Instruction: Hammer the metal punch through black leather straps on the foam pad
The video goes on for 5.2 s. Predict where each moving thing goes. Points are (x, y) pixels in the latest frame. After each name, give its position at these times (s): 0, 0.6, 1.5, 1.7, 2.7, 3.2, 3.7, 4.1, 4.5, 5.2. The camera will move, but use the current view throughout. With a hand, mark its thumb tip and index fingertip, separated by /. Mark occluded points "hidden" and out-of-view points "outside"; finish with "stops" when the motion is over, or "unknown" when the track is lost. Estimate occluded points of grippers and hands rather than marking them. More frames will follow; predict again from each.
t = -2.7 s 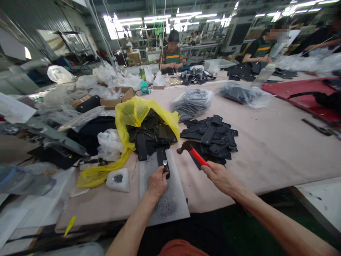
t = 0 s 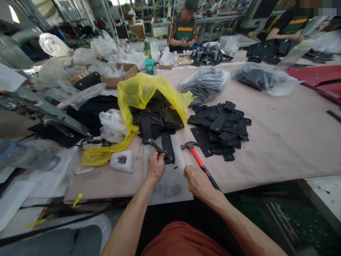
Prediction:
metal punch: (157, 147) (157, 147) (157, 148) (156, 148) (138, 159) (127, 169) (94, 214) (89, 214) (90, 214) (98, 217)
black leather strap: (168, 148) (168, 148) (168, 148) (168, 148) (166, 145) (200, 144) (193, 148) (185, 153) hidden hidden
left hand: (163, 154)/(165, 152) (163, 154)/(165, 152) (163, 154)/(164, 153) (163, 154)/(164, 153) (146, 161)/(148, 161) (135, 170)/(136, 168) (104, 210)/(104, 204) (98, 211)/(99, 206) (97, 211)/(99, 207) (100, 216)/(97, 214)
right hand: (190, 176)/(186, 177) (217, 192)/(215, 191) (180, 173)/(183, 174) (178, 172)/(180, 174) (169, 157)/(175, 150) (196, 152)/(201, 145) unknown

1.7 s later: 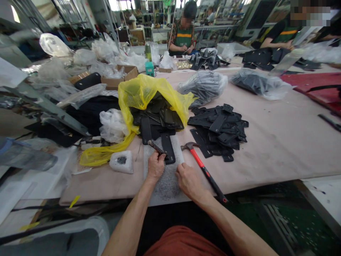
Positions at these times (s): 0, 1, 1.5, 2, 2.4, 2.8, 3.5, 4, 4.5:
metal punch: (157, 148) (139, 159) (127, 169) (92, 215) (87, 215) (88, 216) (96, 219) (107, 215) (111, 209)
black leather strap: (168, 149) (167, 145) (201, 143) (194, 148) (186, 153) hidden hidden hidden hidden
left hand: (164, 154)/(165, 153) (147, 161)/(148, 161) (135, 170)/(137, 168) (103, 211)/(103, 205) (97, 212)/(98, 208) (96, 213)/(97, 209) (98, 218)/(95, 216) (106, 218)/(103, 213) (111, 212)/(107, 205)
right hand: (179, 172)/(180, 174) (170, 157)/(175, 150) (197, 152)/(201, 145) unknown

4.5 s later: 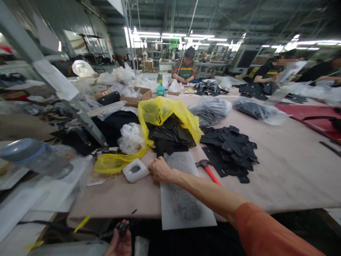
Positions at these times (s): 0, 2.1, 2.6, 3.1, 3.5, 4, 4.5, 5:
metal punch: (122, 229) hidden hidden (128, 219) (125, 221) (121, 226) (121, 230) (124, 227)
thin metal rod: hidden hidden hidden hidden (153, 169) (145, 178) (130, 204) (126, 220)

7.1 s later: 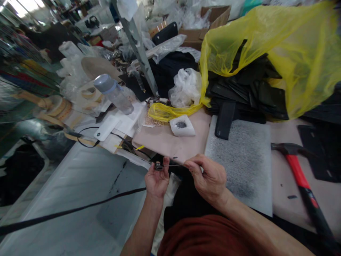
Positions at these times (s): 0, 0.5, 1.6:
right hand: (188, 162)/(187, 167) (184, 173)/(182, 176) (187, 166)/(186, 169)

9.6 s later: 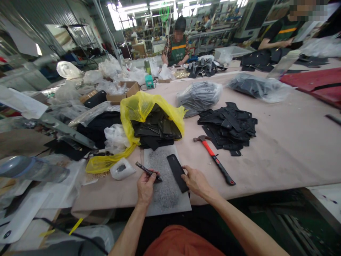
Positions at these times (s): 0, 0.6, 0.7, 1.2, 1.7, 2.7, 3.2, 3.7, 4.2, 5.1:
red-handled claw hammer: (214, 156) (214, 156) (214, 156) (214, 156) (214, 156) (214, 156) (213, 156) (207, 157) (201, 154) (208, 154)
metal punch: (148, 171) (162, 157) (162, 157) (163, 157) (163, 159) (170, 157) stops
black leather strap: (178, 173) (175, 178) (175, 178) (174, 178) (174, 178) (175, 179) stops
left hand: (156, 173)/(154, 170) (168, 159)/(167, 156) (168, 159)/(167, 156) (170, 160)/(171, 156) (170, 160)/(171, 158) (172, 160)/(174, 158) (172, 160)/(175, 157) (172, 161)/(174, 160) stops
right hand: (183, 175)/(182, 169) (179, 180)/(179, 169) (179, 180)/(180, 169) (179, 180)/(180, 168) (180, 180)/(180, 169) (180, 181)/(180, 169) (211, 162)/(213, 157) (205, 151)/(204, 156) (203, 158)/(210, 163) (208, 158)/(211, 166)

